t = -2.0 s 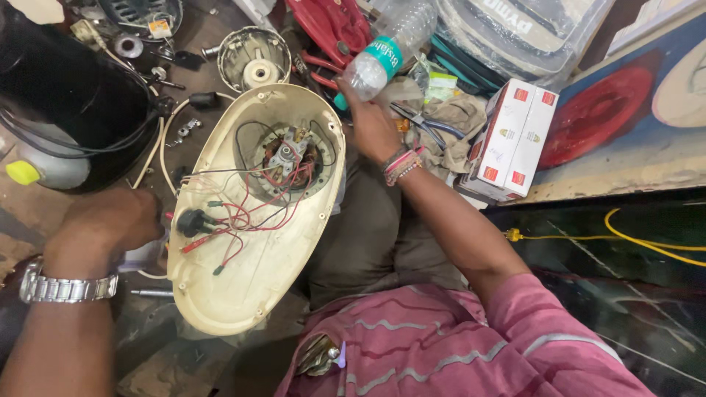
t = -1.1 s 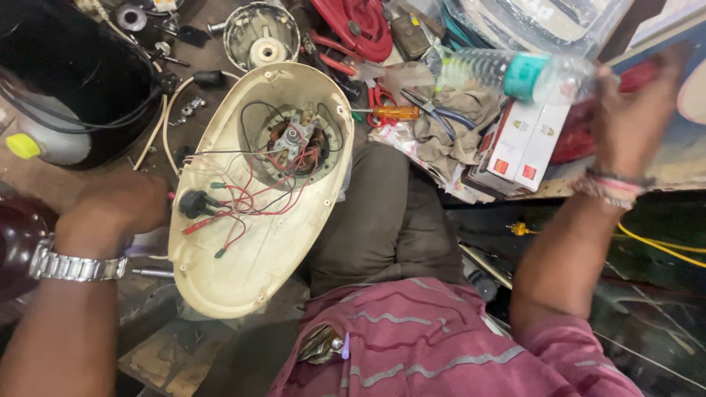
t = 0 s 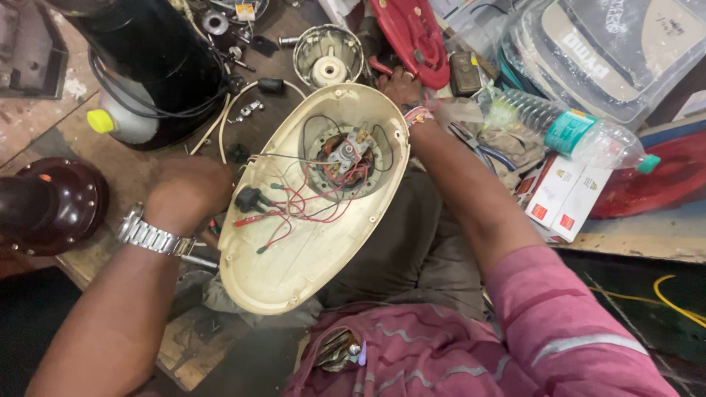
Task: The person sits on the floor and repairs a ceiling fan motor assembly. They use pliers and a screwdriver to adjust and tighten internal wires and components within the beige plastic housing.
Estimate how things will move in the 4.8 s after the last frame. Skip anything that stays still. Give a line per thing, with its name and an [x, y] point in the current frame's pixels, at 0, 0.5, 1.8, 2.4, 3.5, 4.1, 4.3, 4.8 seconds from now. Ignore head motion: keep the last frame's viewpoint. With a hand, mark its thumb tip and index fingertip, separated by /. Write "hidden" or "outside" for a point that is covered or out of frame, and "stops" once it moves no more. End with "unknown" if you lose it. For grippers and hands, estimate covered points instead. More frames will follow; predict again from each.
red-handled pliers: [378, 65] [464, 82] [387, 135] [386, 140] [482, 121] stops
left hand: [218, 186]/[213, 187] [215, 185]/[215, 185] [222, 179]/[215, 175] [224, 186]/[223, 188] [195, 191]/[189, 188] [214, 204]/[212, 205] [218, 199]/[217, 201] [213, 207]/[214, 194]
right hand: [378, 88]/[385, 78] [501, 113]/[488, 120] [429, 142]/[420, 117] [430, 151]/[435, 137] [460, 147]/[455, 122] [411, 194]/[402, 186] [344, 253]/[335, 228] [293, 203]/[286, 177]

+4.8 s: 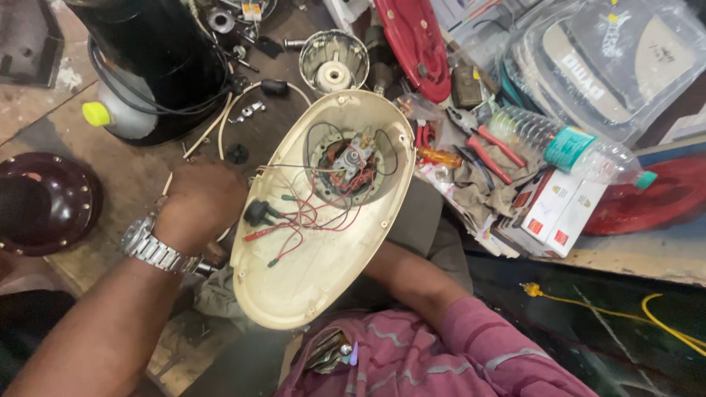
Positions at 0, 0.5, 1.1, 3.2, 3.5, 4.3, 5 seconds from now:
folded banknotes: hidden hidden hidden [18, 267] [18, 267] [224, 96] [251, 114]
left hand: [223, 208]/[223, 196] [224, 196]/[222, 195] [227, 201]/[222, 198] [80, 247]/[106, 248] [58, 300]/[73, 282] [201, 147]/[201, 144] [247, 121]/[240, 110]
right hand: [296, 209]/[292, 182] [288, 249]/[279, 221] [371, 242]/[372, 226] [267, 345]/[233, 361] [94, 395]/[54, 265] [230, 99]/[200, 87] [252, 102]/[246, 73]

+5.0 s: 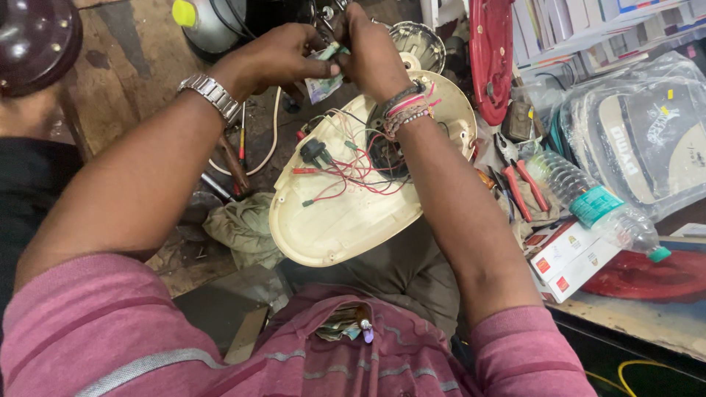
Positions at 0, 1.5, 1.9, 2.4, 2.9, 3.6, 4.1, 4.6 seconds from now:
folded banknotes: [325, 68] [313, 68] [316, 59] [319, 63] [305, 16] hidden hidden hidden
left hand: [332, 70]/[325, 59] [304, 71]/[306, 61] [313, 63]/[304, 68] [307, 69]/[306, 61] [304, 92]/[310, 60] [353, 78]/[347, 66] [344, 83]/[335, 75] [352, 80]/[343, 73]
right hand: [337, 56]/[345, 27] [324, 63]/[335, 28] [328, 72]/[333, 55] [322, 75]/[321, 57] [334, 38]/outside [339, 360]/[336, 349] [300, 356]/[308, 353] [318, 346]/[331, 339]

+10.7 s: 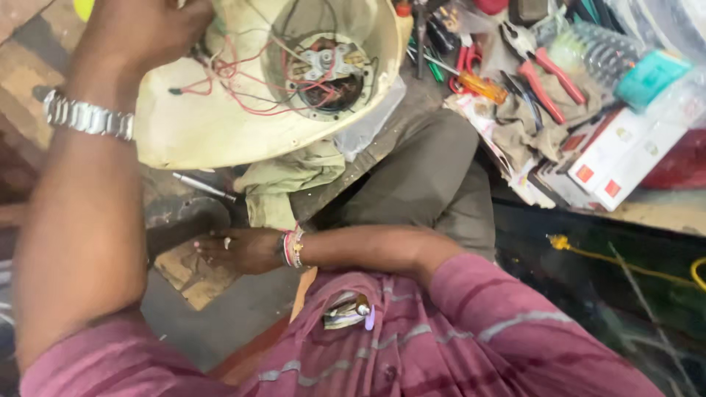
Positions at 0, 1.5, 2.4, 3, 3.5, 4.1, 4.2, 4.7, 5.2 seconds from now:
beige plastic housing with motor and wires: hidden [338, 42] [329, 78] [380, 100] [381, 100] [382, 99] [395, 104] stops
blue-handled scissors: [525, 98] [525, 98] [525, 98] [525, 98] [525, 98] [525, 98] [525, 98] [525, 98] [583, 122]
right hand: [235, 261]/[207, 254] [222, 219]/[222, 213] [434, 100]/[434, 87] [447, 95]/[460, 76] [539, 73]/[548, 68] [467, 56]/[476, 34] [496, 60]/[511, 31] [601, 128]/[605, 122] [582, 151]/[590, 147]

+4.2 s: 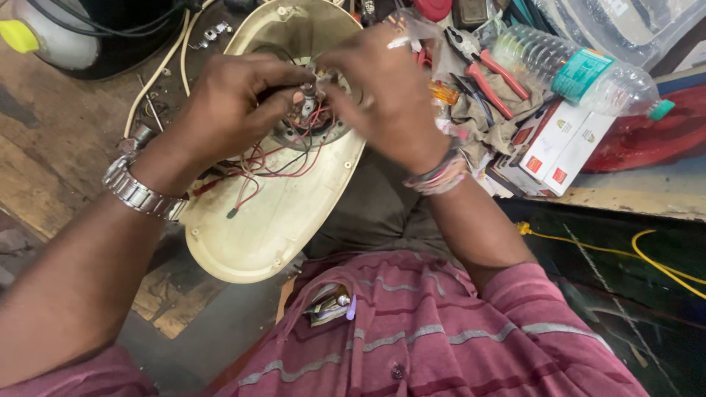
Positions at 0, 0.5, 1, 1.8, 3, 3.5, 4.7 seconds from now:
beige plastic housing with motor and wires: [276, 149] [276, 149] [276, 149] [276, 149] [276, 149] [284, 151] [323, 184]
blue-handled scissors: [474, 97] [474, 97] [483, 94] [571, 65] [356, 111] [353, 101] hidden
left hand: [295, 96]/[304, 75] [295, 77]/[293, 66] [283, 78]/[280, 65] [272, 67]/[269, 56] [274, 74]/[275, 56] [251, 56]/[248, 38] [295, 102]/[299, 88]
right hand: [345, 87]/[340, 64] [491, 96]/[492, 90] [488, 119]/[493, 114] [604, 106]/[570, 123] [401, 134]/[413, 125] [416, 107]/[423, 82] [381, 110]/[389, 98]

